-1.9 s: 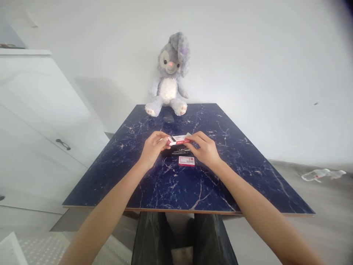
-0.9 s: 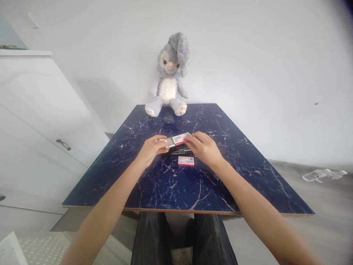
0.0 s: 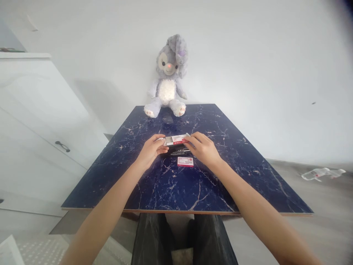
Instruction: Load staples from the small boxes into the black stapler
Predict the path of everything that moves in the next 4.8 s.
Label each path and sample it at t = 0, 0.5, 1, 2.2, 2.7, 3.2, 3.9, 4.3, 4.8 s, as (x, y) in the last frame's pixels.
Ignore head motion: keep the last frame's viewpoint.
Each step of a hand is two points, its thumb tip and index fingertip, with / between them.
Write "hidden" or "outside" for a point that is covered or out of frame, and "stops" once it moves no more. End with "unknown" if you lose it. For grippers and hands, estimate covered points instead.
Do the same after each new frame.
small red and white staple box: (177, 140) (177, 140) (177, 140) (177, 141) (176, 142) (176, 142) (177, 142) (176, 144) (176, 147)
left hand: (166, 140)/(165, 138) (167, 140)/(166, 141) (168, 141)/(167, 142) (168, 141)/(170, 139) (169, 142)/(168, 141) (168, 140)/(168, 140) (171, 145)/(170, 140) (170, 144)/(170, 142) (171, 145)/(172, 143)
right hand: (188, 142)/(185, 139) (187, 143)/(184, 140) (187, 143)/(184, 140) (186, 145)/(183, 141) (185, 145)/(182, 142) (185, 145)/(182, 143) (184, 148)/(182, 144) (182, 149)/(181, 146) (181, 151)/(180, 147)

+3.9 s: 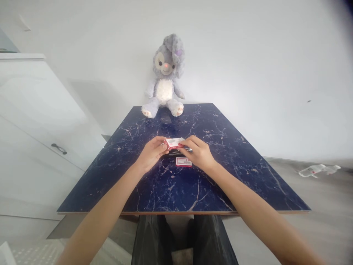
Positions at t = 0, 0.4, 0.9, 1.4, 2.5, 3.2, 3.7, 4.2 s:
small red and white staple box: (174, 143) (173, 144) (174, 148) (172, 146) (165, 164) stops
left hand: (168, 145)/(167, 141) (167, 145)/(167, 142) (169, 146)/(169, 143) (171, 158)/(172, 143) (165, 153)/(165, 144) (163, 157)/(165, 145) stops
right hand: (181, 148)/(180, 145) (180, 149)/(178, 147) (178, 152)/(178, 147) (181, 145)/(178, 141) (187, 148)/(187, 145) (193, 146)/(189, 145) (190, 149)/(188, 147) (184, 149)/(186, 152)

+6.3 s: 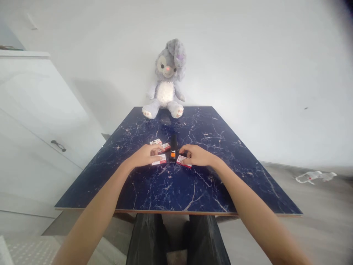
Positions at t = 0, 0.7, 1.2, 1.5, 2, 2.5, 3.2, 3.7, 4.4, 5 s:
small red and white staple box: (184, 161) (183, 158) (182, 143) (167, 152) (163, 159) (163, 159) (163, 157) (164, 158) (166, 161) (166, 161)
left hand: (162, 158)/(164, 152) (164, 160)/(166, 146) (163, 154)/(161, 151) (163, 161)/(159, 155) (155, 146)/(158, 152) (159, 146)/(163, 145) (160, 150)/(165, 144) (160, 149)/(159, 142) (165, 165)/(166, 142) (165, 163)/(168, 142)
right hand: (183, 161)/(180, 155) (183, 168)/(179, 154) (179, 147)/(182, 135) (167, 161)/(166, 147) (162, 170)/(165, 160) (161, 165)/(162, 157) (164, 164)/(162, 159) (168, 160)/(165, 152) (175, 150)/(176, 141) (174, 153)/(175, 141)

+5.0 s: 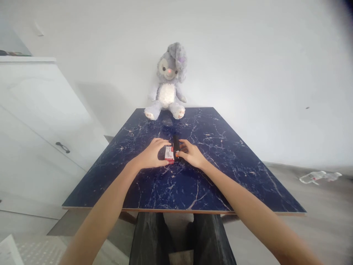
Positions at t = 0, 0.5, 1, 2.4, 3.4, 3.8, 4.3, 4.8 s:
black stapler: (176, 148) (177, 146) (177, 147) (176, 147) (217, 130) (227, 131) stops
small red and white staple box: (169, 152) (169, 153) (168, 153) (169, 153) (210, 136) (222, 135) stops
small red and white staple box: hidden hidden hidden (164, 144) (207, 130) (217, 130) stops
left hand: (168, 162)/(171, 142) (168, 165)/(169, 141) (168, 165)/(168, 139) (163, 143)/(166, 141) (214, 146)/(204, 129) (211, 140)/(209, 136) (173, 140)/(173, 136) (181, 148)/(181, 142)
right hand: (177, 153)/(178, 141) (178, 153)/(178, 142) (178, 153)/(177, 142) (177, 153)/(177, 143) (217, 135)/(216, 131) (234, 130)/(238, 125) (186, 145)/(188, 129) (186, 145)/(184, 140)

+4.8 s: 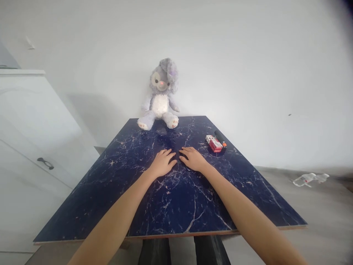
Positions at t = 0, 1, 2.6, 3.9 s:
black stapler: (221, 140) (221, 140) (140, 146) (147, 148)
small red and white staple box: (216, 145) (216, 145) hidden (122, 145)
small red and white staple box: (210, 139) (210, 139) hidden (136, 144)
right hand: (181, 157)/(179, 152) (184, 156)/(179, 148) (148, 148)/(146, 136) (159, 142)/(159, 139)

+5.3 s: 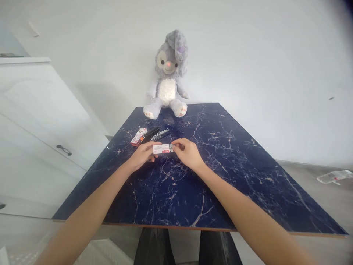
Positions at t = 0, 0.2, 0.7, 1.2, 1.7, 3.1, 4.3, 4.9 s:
small red and white staple box: (162, 149) (164, 152) (163, 149) (166, 147) (164, 145) (168, 145) (165, 149) (153, 141)
left hand: (159, 148)/(162, 144) (160, 150)/(164, 147) (158, 149)/(162, 144) (161, 151)/(164, 143) (161, 151)/(163, 141) (163, 151)/(163, 141) (164, 159)/(166, 147) (148, 142)/(149, 136)
right hand: (176, 147)/(172, 145) (177, 149)/(172, 148) (172, 146)/(173, 143) (175, 143)/(174, 141) (174, 140)/(173, 140) (176, 139)/(177, 139) (163, 157)/(166, 140) (164, 158)/(164, 143)

